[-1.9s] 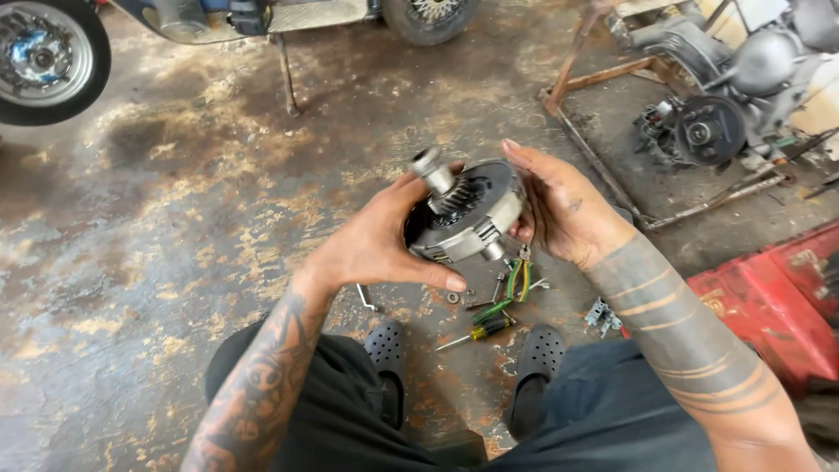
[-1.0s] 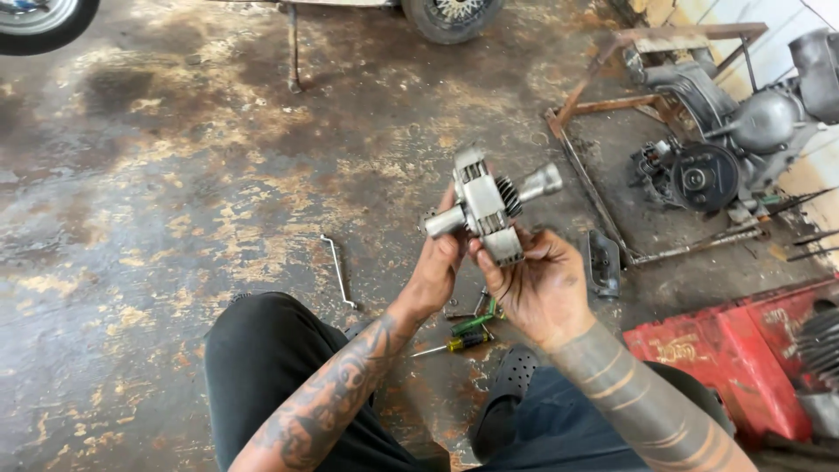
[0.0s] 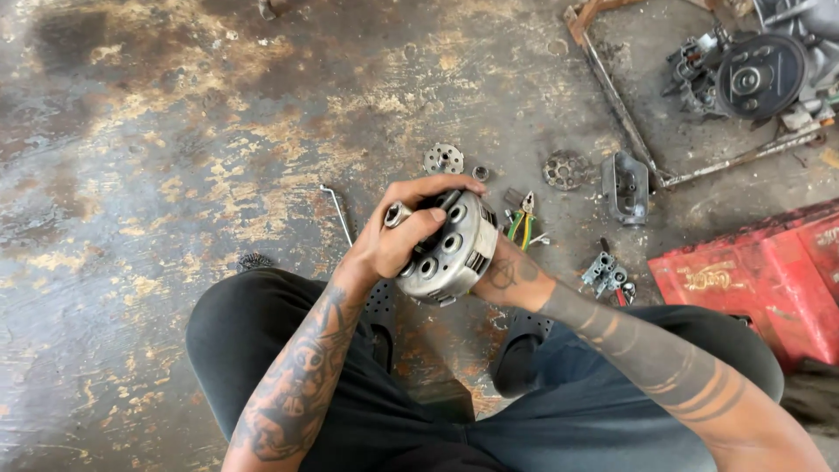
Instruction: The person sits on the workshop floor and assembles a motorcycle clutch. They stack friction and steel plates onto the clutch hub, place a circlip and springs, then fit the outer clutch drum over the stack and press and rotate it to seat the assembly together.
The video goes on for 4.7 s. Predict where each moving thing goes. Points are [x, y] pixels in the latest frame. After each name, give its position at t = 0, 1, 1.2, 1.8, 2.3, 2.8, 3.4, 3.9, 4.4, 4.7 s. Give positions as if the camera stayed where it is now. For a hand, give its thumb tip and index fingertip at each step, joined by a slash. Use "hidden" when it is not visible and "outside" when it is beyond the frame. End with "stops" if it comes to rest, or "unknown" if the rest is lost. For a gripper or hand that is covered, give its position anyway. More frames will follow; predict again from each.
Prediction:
silver clutch assembly with central compressor shaft: [450, 249] [454, 223] [443, 217] [439, 229] [438, 222] [456, 232] [451, 255] [453, 269] [449, 226] [463, 260]
left hand: [443, 223]/[483, 186] [435, 209]/[471, 161] [424, 199]/[456, 154] [422, 205]/[476, 168] [421, 203]/[472, 160] [437, 209]/[485, 171] [439, 232]/[495, 197] [447, 236]/[496, 214] [429, 206]/[459, 169] [448, 241]/[500, 200]
right hand: [464, 245]/[469, 246] [464, 231]/[475, 235] [478, 233]/[482, 213] [448, 248]/[458, 256] [460, 238]/[451, 244] [457, 268]/[463, 271] [464, 305]/[469, 304] [458, 303]/[465, 307] [475, 240]/[486, 236] [485, 297]/[503, 288]

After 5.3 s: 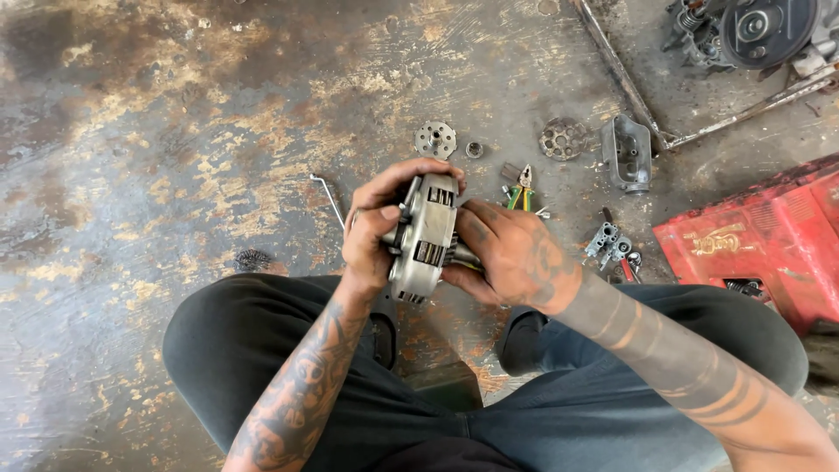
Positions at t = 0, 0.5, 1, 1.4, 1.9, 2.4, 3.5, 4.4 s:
silver clutch assembly with central compressor shaft: [425, 236] [425, 240] [429, 218] [439, 233] [429, 205] [441, 228] [412, 237] [426, 244]
left hand: [399, 226]/[454, 170] [396, 227]/[453, 169] [400, 203]/[425, 154] [413, 226]/[447, 163] [395, 190]/[417, 144] [407, 219]/[420, 164] [391, 217]/[445, 172] [394, 231]/[442, 177]
right hand: [434, 273]/[451, 223] [434, 276]/[457, 237] [461, 239]/[486, 195] [453, 244]/[477, 244] [479, 213]/[481, 194] [442, 233]/[448, 222] [415, 266]/[442, 264] [454, 233]/[436, 265]

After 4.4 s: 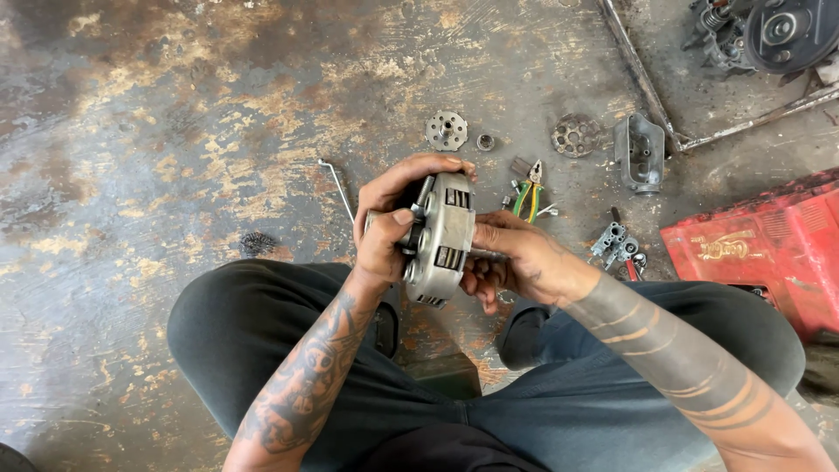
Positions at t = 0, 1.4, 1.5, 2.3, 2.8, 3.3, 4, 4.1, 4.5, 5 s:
silver clutch assembly with central compressor shaft: [442, 237] [454, 217] [448, 210] [451, 313] [437, 234] [454, 237] [450, 252] [448, 250] [458, 237] [454, 245]
left hand: [413, 223]/[464, 171] [415, 205]/[428, 165] [412, 205]/[422, 167] [455, 271]/[498, 290] [419, 214]/[470, 174] [416, 220]/[459, 166] [415, 243]/[474, 186] [414, 238]/[473, 184] [424, 221]/[477, 167] [425, 226]/[483, 177]
right hand: [470, 228]/[449, 259] [479, 184]/[478, 180] [473, 177]/[470, 178] [462, 391]/[472, 368] [465, 235]/[441, 255] [471, 248]/[470, 217] [489, 227]/[456, 277] [488, 234]/[462, 264] [475, 247]/[483, 225] [467, 263]/[458, 242]

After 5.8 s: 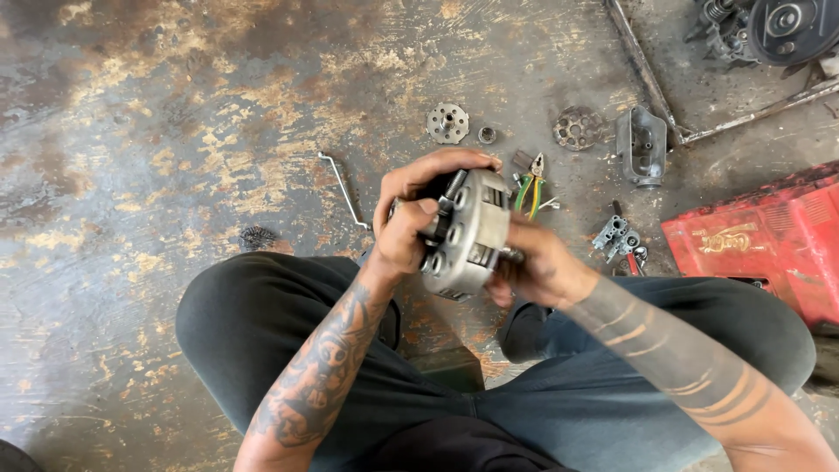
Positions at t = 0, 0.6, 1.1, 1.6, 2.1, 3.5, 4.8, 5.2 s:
left hand: [440, 216]/[493, 162] [436, 206]/[491, 153] [430, 210]/[485, 159] [423, 215]/[480, 165] stops
right hand: [487, 231]/[486, 257] [486, 239]/[483, 226] [467, 256]/[487, 215] [493, 227]/[456, 256] [474, 266]/[460, 262] [501, 235]/[466, 242] [487, 270]/[479, 238] [494, 238]/[458, 238]

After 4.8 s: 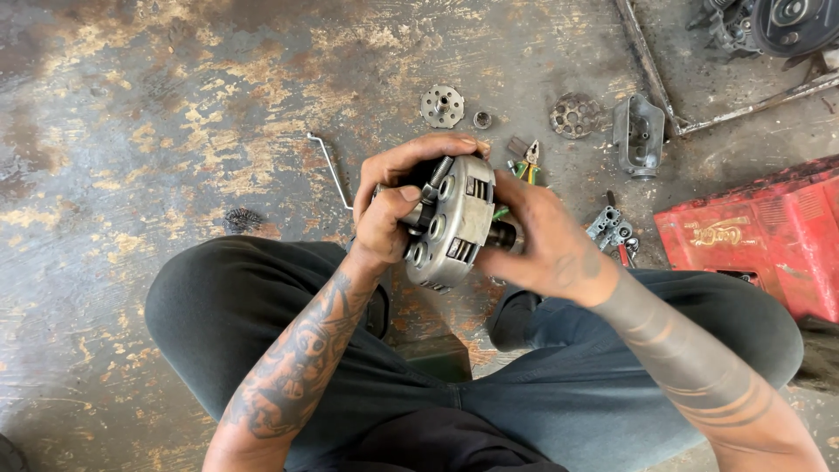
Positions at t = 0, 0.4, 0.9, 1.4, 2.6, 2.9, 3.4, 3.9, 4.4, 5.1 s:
right hand: [484, 258]/[476, 226] [491, 225]/[455, 226] [479, 248]/[458, 237] [462, 261]/[471, 203] [483, 248]/[448, 246] [471, 274]/[462, 246] [462, 258]/[465, 216] [475, 233]/[483, 216] [487, 226]/[451, 260] [466, 264]/[460, 250]

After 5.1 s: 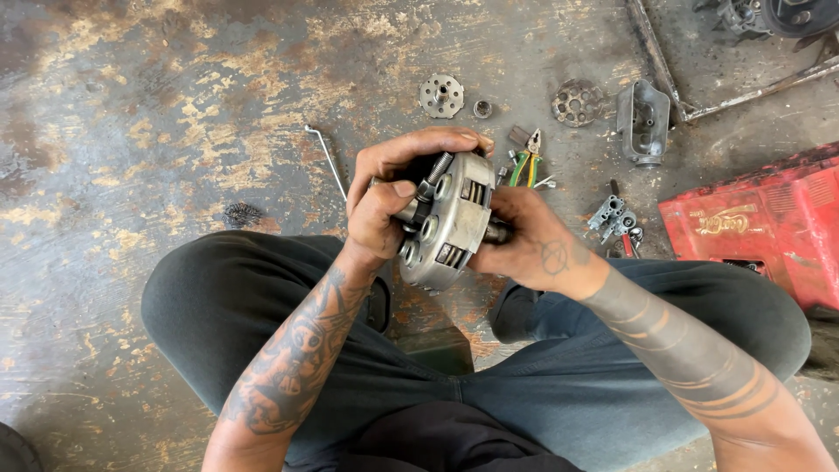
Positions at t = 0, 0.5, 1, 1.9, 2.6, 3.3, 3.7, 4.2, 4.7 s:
silver clutch assembly with central compressor shaft: [450, 220] [422, 194] [453, 240] [442, 225] [455, 196] [468, 215] [460, 198] [439, 256] [453, 199]
left hand: [414, 201]/[479, 148] [393, 176]/[449, 121] [435, 213]/[498, 173] [423, 199]/[475, 160] [423, 183]/[446, 141] [441, 197]/[480, 147] [418, 183]/[443, 136] [443, 210]/[502, 206] [416, 176]/[431, 145]
right hand: [468, 259]/[462, 245] [468, 240]/[469, 206] [475, 281]/[468, 281] [445, 273]/[475, 272] [491, 205]/[498, 191] [483, 210]/[477, 211] [496, 180]/[497, 187] [433, 304]/[467, 319] [486, 176]/[489, 181]

